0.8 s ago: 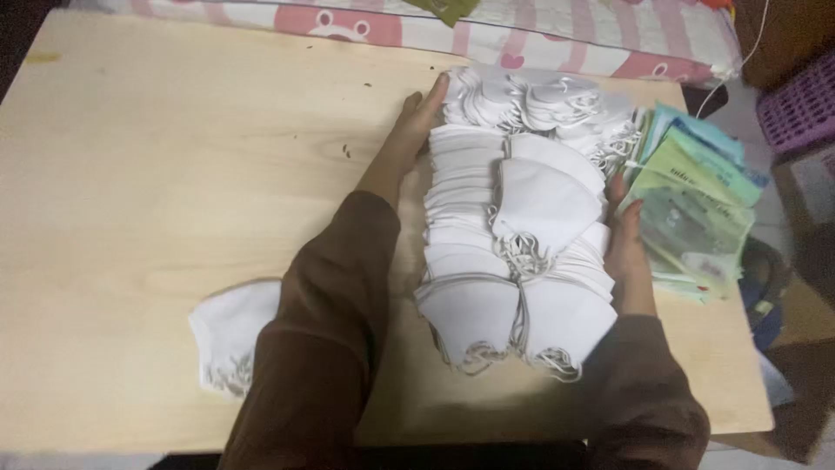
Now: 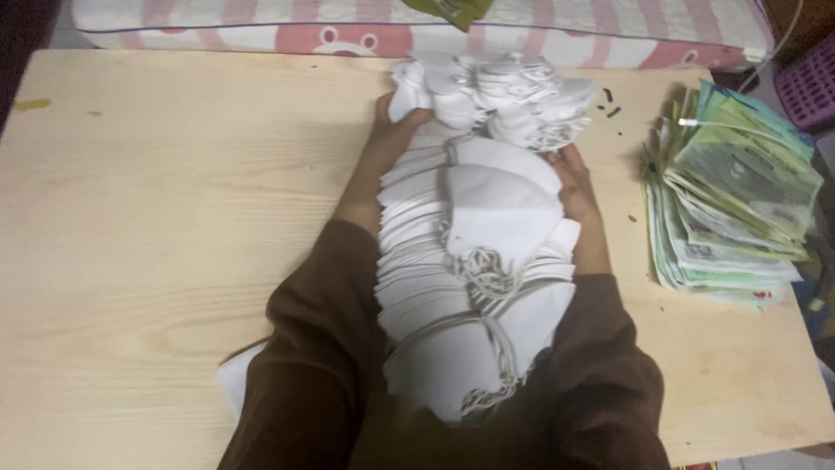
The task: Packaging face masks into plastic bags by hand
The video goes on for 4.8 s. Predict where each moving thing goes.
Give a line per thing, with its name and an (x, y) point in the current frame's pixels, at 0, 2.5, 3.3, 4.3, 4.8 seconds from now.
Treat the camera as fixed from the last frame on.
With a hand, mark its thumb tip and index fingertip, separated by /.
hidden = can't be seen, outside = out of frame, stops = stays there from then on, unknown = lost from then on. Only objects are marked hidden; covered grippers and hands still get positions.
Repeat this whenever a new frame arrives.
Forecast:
large pile of white face masks: (480, 228) (225, 354) stops
stack of green and blue plastic bags: (733, 193) (733, 193) (598, 231) (553, 232) (579, 234)
small stack of white face masks: (239, 376) (260, 388) outside outside (257, 386)
left hand: (431, 109)/(398, 95) (210, 371)/(204, 332) outside (123, 392)/(126, 371) (205, 395)/(191, 361)

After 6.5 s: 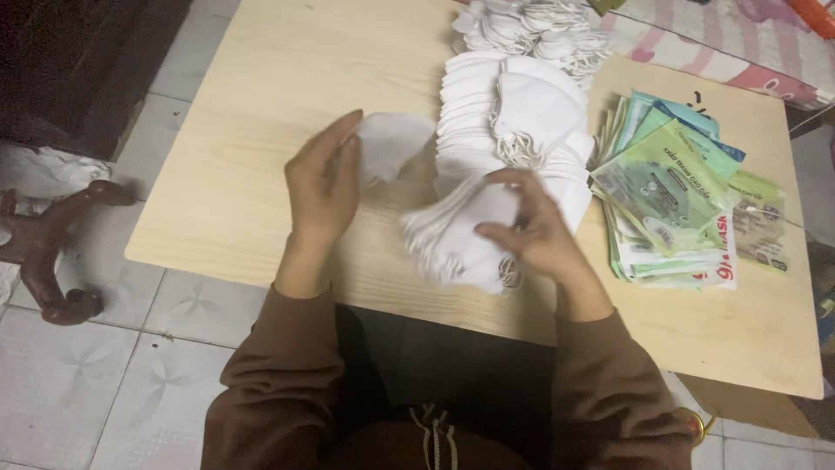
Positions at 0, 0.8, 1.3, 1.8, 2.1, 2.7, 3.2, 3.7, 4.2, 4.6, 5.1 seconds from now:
small stack of white face masks: (459, 228) (475, 244) (469, 251) hidden hidden hidden hidden hidden hidden hidden hidden
thin bunch of white face masks: (391, 144) (466, 117) (477, 49) (505, 176) (503, 200) (514, 197) (500, 180) (488, 119) (490, 213) (484, 218) (501, 110)
left hand: (346, 141)/(354, 114) (394, 172)/(396, 153) (334, 143)/(327, 129) (437, 197)/(439, 184) (453, 202)/(454, 194) (459, 205)/(454, 172) (424, 184)/(426, 186) (369, 159)/(378, 153) (429, 194)/(447, 199) (440, 207)/(460, 202) (365, 165)/(379, 154)
right hand: (474, 230)/(485, 175) (476, 245)/(484, 198) (469, 255)/(466, 225) (494, 190)/(506, 154) (524, 208)/(532, 188) (502, 214)/(512, 196) (501, 220)/(507, 204) (489, 212)/(506, 220) (505, 223)/(512, 216) (492, 224)/(497, 217) (484, 226)/(493, 202)

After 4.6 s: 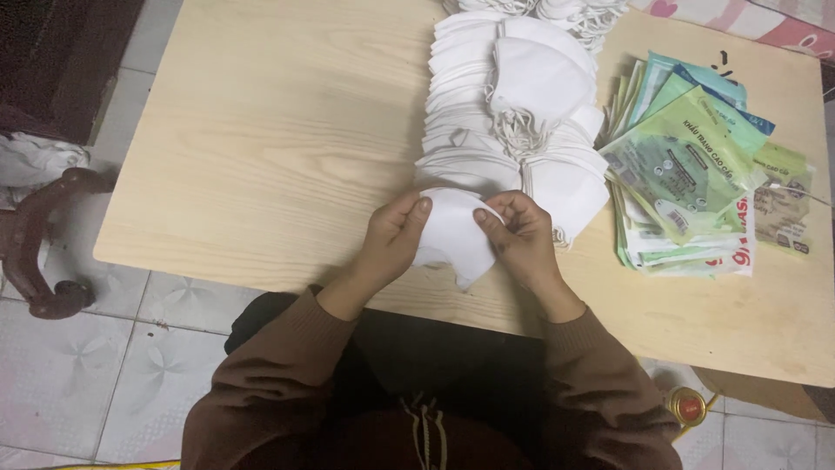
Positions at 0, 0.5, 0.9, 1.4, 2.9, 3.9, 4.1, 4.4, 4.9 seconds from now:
thin bunch of white face masks: (454, 232) (381, 173) (383, 174) (392, 180) (450, 218) (378, 174) (383, 177) (385, 178) (450, 225)
left hand: (421, 199)/(444, 193) (332, 156)/(348, 141) (337, 159)/(351, 142) (345, 163)/(360, 148) (403, 185)/(422, 180) (332, 150)/(346, 139) (336, 151)/(352, 142) (339, 151)/(354, 141) (406, 188)/(423, 184)
right hand: (482, 213)/(487, 205) (475, 214)/(484, 187) (477, 212)/(484, 192) (538, 188)/(545, 175) (516, 201)/(517, 193) (474, 205)/(490, 186) (480, 206)/(492, 206) (509, 193)/(527, 189) (486, 212)/(499, 212)

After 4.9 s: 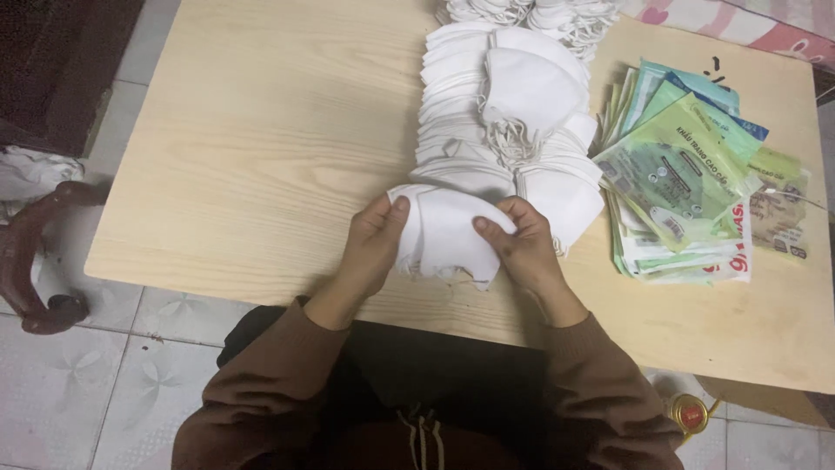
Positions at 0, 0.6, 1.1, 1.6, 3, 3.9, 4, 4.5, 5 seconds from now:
thin bunch of white face masks: (444, 232) (400, 197) (368, 179) (372, 181) (439, 238) (392, 201) (391, 199) (444, 249) (375, 193)
left hand: (399, 196)/(416, 192) (358, 180)/(369, 177) (321, 157)/(333, 146) (327, 158)/(337, 147) (405, 196)/(428, 200) (351, 178)/(366, 160) (363, 184)/(369, 162) (424, 213)/(430, 209) (327, 162)/(338, 155)
right hand: (480, 220)/(492, 219) (468, 212)/(480, 201) (476, 208)/(483, 212) (474, 211)/(477, 210) (471, 228)/(481, 221) (487, 206)/(498, 201) (518, 194)/(530, 190) (466, 227)/(473, 219) (470, 216)/(486, 191)

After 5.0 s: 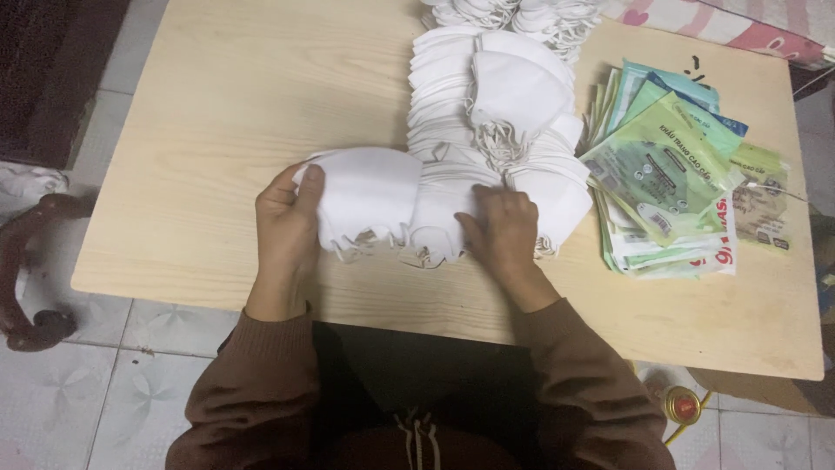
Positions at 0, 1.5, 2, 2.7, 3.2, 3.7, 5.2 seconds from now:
thin bunch of white face masks: (365, 196) (396, 212) (376, 196) (433, 252) (363, 190) (368, 195) (449, 245)
left hand: (316, 166)/(327, 159) (346, 178)/(361, 179) (318, 165)/(336, 163) (410, 204)/(427, 211) (316, 162)/(332, 156) (324, 169)/(333, 158) (431, 218)/(439, 211)
right hand: (461, 216)/(475, 191) (469, 213)/(477, 204) (480, 208)/(487, 201) (452, 231)/(458, 229) (466, 215)/(486, 194) (482, 202)/(494, 201) (537, 119)/(538, 113)

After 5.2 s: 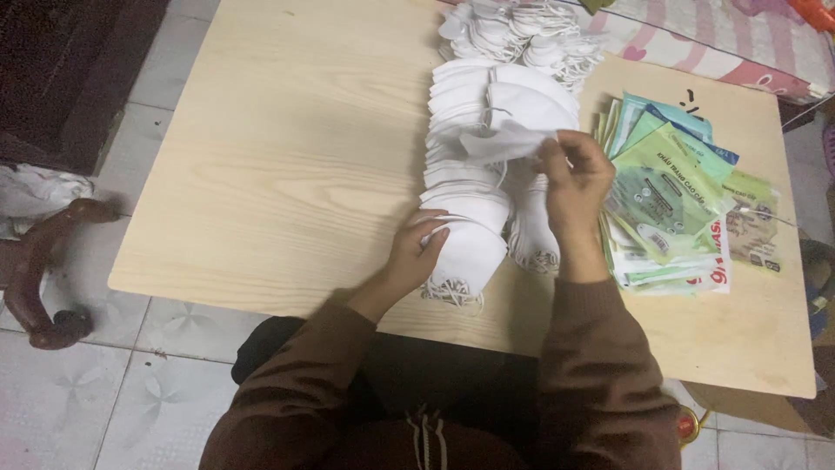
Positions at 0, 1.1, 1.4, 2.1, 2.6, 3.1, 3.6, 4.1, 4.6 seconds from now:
thin bunch of white face masks: (461, 255) (452, 256) (457, 253) (453, 245) (453, 250) (389, 214) (448, 249) (460, 254) (459, 252)
left hand: (445, 230)/(452, 223) (439, 220)/(439, 218) (446, 232)/(449, 230) (411, 211)/(435, 217) (419, 213)/(436, 218) (352, 178)/(365, 173) (419, 224)/(433, 224) (431, 226)/(444, 217) (428, 226)/(445, 229)
right hand: (546, 142)/(546, 137) (465, 271)/(458, 235) (447, 271)/(428, 253) (475, 257)/(474, 255) (468, 263)/(469, 261) (457, 257)/(477, 224) (501, 233)/(524, 203) (509, 225)/(518, 214) (580, 226)/(581, 223)

